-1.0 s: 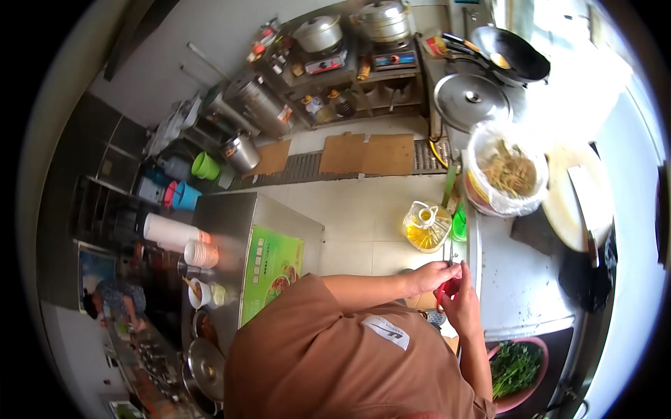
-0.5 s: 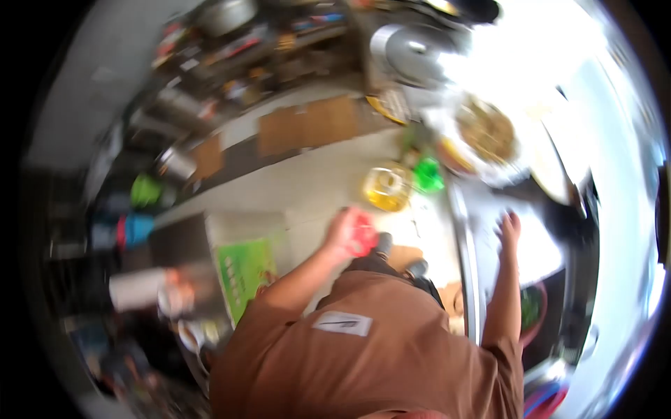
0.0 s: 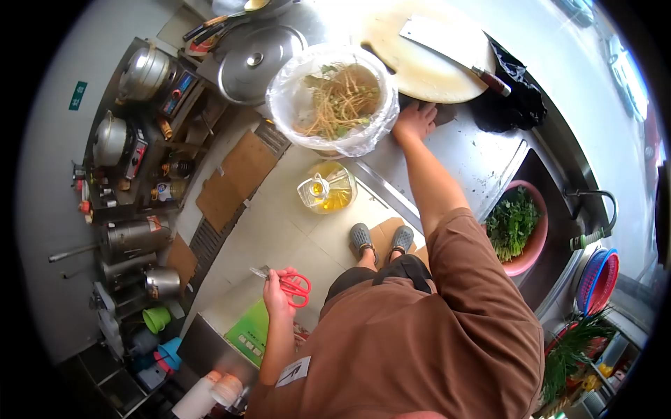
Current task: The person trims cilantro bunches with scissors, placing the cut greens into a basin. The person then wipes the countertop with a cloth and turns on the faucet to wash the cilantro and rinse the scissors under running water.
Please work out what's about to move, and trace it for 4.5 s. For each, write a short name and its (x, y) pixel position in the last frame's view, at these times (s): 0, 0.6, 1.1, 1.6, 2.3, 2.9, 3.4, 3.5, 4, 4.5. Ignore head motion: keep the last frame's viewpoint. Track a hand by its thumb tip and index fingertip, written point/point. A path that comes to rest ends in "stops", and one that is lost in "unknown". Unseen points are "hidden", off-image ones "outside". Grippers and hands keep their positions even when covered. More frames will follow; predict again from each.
red-handled scissors: (287, 283) (308, 266) (298, 280) (293, 265) (301, 271) (320, 283) (323, 275) (321, 283) (322, 299) (334, 297)
dark brown cloth: (432, 111) (470, 132) (407, 133) (386, 170) (458, 143) (500, 158) (487, 158) (498, 148) (519, 146) (538, 140)
left hand: (270, 271)/(282, 273) (295, 250)/(306, 252) (283, 264)/(296, 266) (281, 246)/(292, 250) (289, 252)/(302, 254) (312, 266)/(321, 267) (317, 259)/(326, 259) (315, 267)/(322, 267) (315, 283)/(322, 281) (329, 281)/(334, 280)
right hand: (393, 107)/(420, 99) (464, 151)/(464, 139) (403, 161)/(399, 141) (389, 199)/(382, 181) (450, 165)/(451, 148) (485, 176)/(496, 159) (487, 182)/(485, 166) (500, 170)/(498, 154) (514, 164)/(516, 149) (535, 157)/(537, 145)

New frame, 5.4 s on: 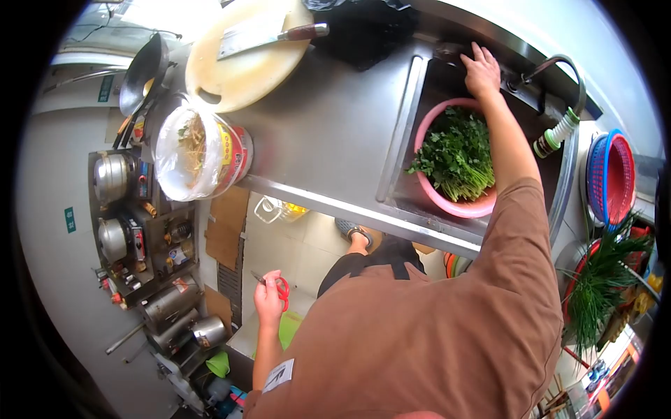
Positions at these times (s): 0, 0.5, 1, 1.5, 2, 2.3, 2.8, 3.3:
red-handled scissors: (281, 287) (289, 277) (289, 263) (344, 204) (401, 173) (412, 165) (440, 162) (443, 168)
pink basin of cilantro: (461, 157) (461, 157) (461, 157) (461, 157) (466, 157) (495, 177) (503, 174) (503, 174)
right hand: (474, 68)/(464, 53) (546, 116)/(549, 95) (545, 96)/(537, 79) (517, 136)/(510, 132) (482, 199)/(485, 198) (518, 189)/(516, 189) (482, 139)/(474, 137) (512, 153)/(506, 150)

